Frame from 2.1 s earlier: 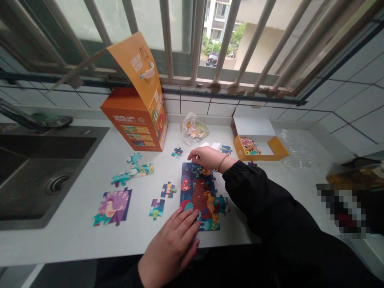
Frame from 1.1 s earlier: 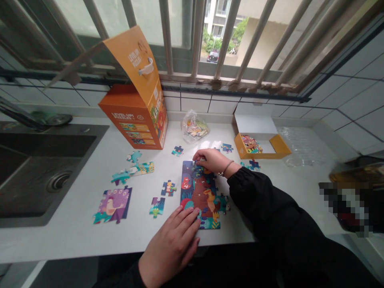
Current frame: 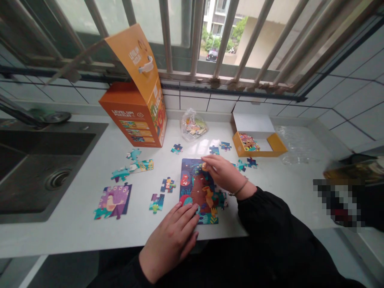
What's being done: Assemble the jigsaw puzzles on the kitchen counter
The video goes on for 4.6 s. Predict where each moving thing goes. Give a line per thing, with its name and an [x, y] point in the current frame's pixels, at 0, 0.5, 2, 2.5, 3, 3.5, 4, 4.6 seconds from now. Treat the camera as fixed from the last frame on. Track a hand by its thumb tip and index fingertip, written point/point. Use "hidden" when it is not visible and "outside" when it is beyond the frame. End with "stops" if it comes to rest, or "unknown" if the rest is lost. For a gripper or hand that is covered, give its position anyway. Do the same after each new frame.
green and yellow joined puzzle strip: [141, 166] [141, 166] [143, 167] [147, 168] [222, 220] [242, 200] [236, 203] [235, 203]
left hand: [194, 232]/[203, 219] [188, 227]/[197, 219] [139, 171]/[139, 166] [151, 169]/[150, 170] [225, 231]/[223, 211] [238, 201]/[237, 186] [210, 212]/[217, 208] [201, 213]/[210, 207]
right hand: [208, 166]/[200, 161] [250, 205]/[248, 195] [218, 223]/[219, 203] [220, 223]/[218, 205] [223, 228]/[218, 222] [242, 201]/[239, 199] [240, 201]/[241, 194] [233, 209]/[229, 199]

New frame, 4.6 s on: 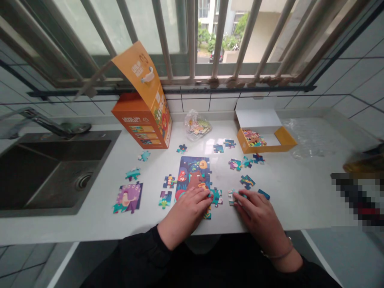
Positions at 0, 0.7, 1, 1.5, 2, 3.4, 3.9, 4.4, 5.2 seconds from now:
green and yellow joined puzzle strip: [239, 198] [247, 202] [249, 202] [254, 202] hidden [249, 202] stops
teal puzzle piece with white rabbit: [144, 156] [144, 155] [154, 156] [225, 205] [230, 195] [225, 196] stops
teal puzzle piece with purple corner: [133, 174] [133, 174] [133, 174] [133, 174] [133, 174] hidden [135, 170] [150, 173] [224, 216]
left hand: [205, 207]/[214, 202] [148, 159]/[142, 158] [155, 158]/[148, 158] [225, 211]/[217, 209] [212, 218]/[219, 207] unknown
right hand: [237, 204]/[233, 195] [248, 210]/[244, 200] [250, 208]/[246, 198] [229, 208]/[226, 200] [233, 196]/[234, 190] [255, 196]/[260, 198] [259, 200]/[263, 202] [251, 206]/[252, 208] [226, 215]/[229, 209]

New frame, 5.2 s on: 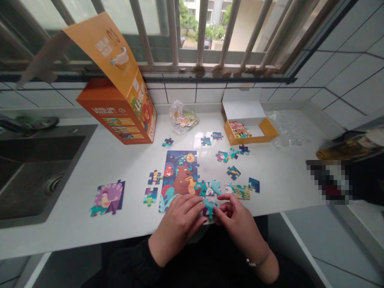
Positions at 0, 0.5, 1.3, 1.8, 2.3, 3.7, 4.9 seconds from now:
green and yellow joined puzzle strip: [238, 191] [238, 191] [232, 203] [221, 207] [220, 206] [226, 206] [227, 205]
teal puzzle piece with purple corner: [211, 208] [213, 212] [208, 221] [205, 219] [203, 215] [213, 205] [213, 204]
left hand: [204, 217]/[207, 207] [205, 220]/[212, 212] [198, 226]/[210, 220] [194, 224]/[206, 219] [195, 222]/[207, 216] [203, 217]/[211, 213] [204, 220]/[212, 215]
right hand: [213, 207]/[216, 200] [213, 212]/[214, 207] [234, 208]/[230, 203] [223, 216]/[220, 211] [222, 213]/[219, 210] [229, 214]/[226, 210] [229, 213]/[221, 209]

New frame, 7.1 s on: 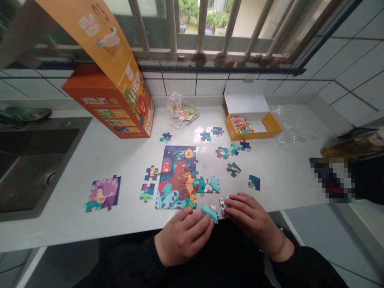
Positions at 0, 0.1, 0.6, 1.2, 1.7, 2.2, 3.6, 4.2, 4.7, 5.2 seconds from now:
green and yellow joined puzzle strip: [228, 206] [228, 205] [236, 198] stops
teal puzzle piece with purple corner: [210, 213] [205, 208] [200, 200] stops
left hand: [206, 231]/[214, 224] [202, 227]/[211, 221] [199, 219]/[207, 212] [197, 213]/[202, 205] [197, 211]/[203, 201] [192, 213]/[202, 204] [193, 213]/[203, 202] [189, 210]/[195, 202] [191, 211]/[198, 200] [195, 212]/[204, 200]
right hand: [231, 215]/[224, 211] [232, 214]/[224, 210] [212, 213]/[204, 208] [211, 211]/[205, 207] [210, 213]/[201, 206] [212, 212]/[202, 206] [209, 210]/[201, 204] [210, 214]/[203, 209] [209, 212]/[202, 207] [207, 210]/[202, 206]

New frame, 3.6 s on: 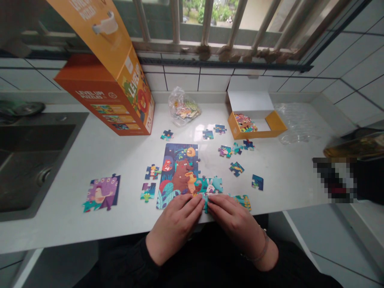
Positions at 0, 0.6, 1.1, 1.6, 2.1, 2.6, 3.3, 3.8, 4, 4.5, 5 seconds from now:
left hand: [196, 214]/[207, 203] [192, 211]/[199, 203] [194, 212]/[202, 201] [198, 213]/[208, 201] [196, 212]/[202, 200] [194, 211]/[202, 202] [193, 211]/[199, 207] [193, 210]/[200, 200] [198, 212]/[203, 195] [204, 213]/[206, 192] [204, 216]/[206, 191]
right hand: [213, 211]/[204, 205] [214, 215]/[206, 209] [213, 213]/[206, 208] [211, 211]/[205, 207] [210, 210]/[204, 205] [210, 210]/[201, 203] [213, 207]/[211, 213] [213, 207]/[212, 211] [211, 208]/[212, 214] [212, 209]/[215, 214] [214, 208]/[224, 211]

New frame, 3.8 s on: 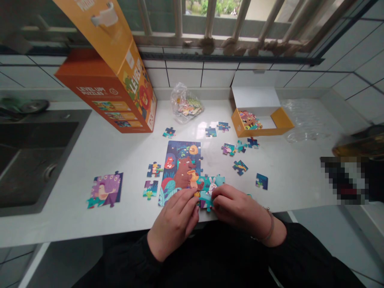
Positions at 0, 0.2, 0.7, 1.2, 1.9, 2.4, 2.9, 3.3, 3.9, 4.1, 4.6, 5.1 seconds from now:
green and yellow joined puzzle strip: [248, 201] [248, 201] [248, 201] [248, 201] [248, 201] [248, 201] [248, 201] [248, 201] [248, 201] [248, 201] [248, 201] [240, 201]
teal puzzle piece with purple corner: [206, 200] [207, 201] [210, 200] [210, 199] [209, 195] [209, 200] [209, 205] [227, 204] [224, 219] [228, 215] [212, 224] [188, 209]
left hand: [195, 209]/[202, 199] [200, 210]/[206, 193] [206, 211]/[209, 191] [207, 214]/[209, 190] [207, 212]/[208, 189] [205, 207]/[208, 189] [210, 225]/[208, 189] [209, 218]/[207, 189] [224, 250]/[222, 194] [224, 249]/[222, 194] [207, 234]/[214, 217] [183, 216]/[188, 203]
right hand: [215, 206]/[215, 209] [214, 207]/[214, 213] [214, 208]/[217, 213] [217, 206]/[227, 211] [219, 200]/[213, 198] [216, 208]/[212, 207] [218, 213]/[214, 212] [243, 217]/[234, 214] [237, 233]/[229, 229] [241, 230]/[233, 227] [221, 237]/[212, 234] [240, 209]/[237, 202]

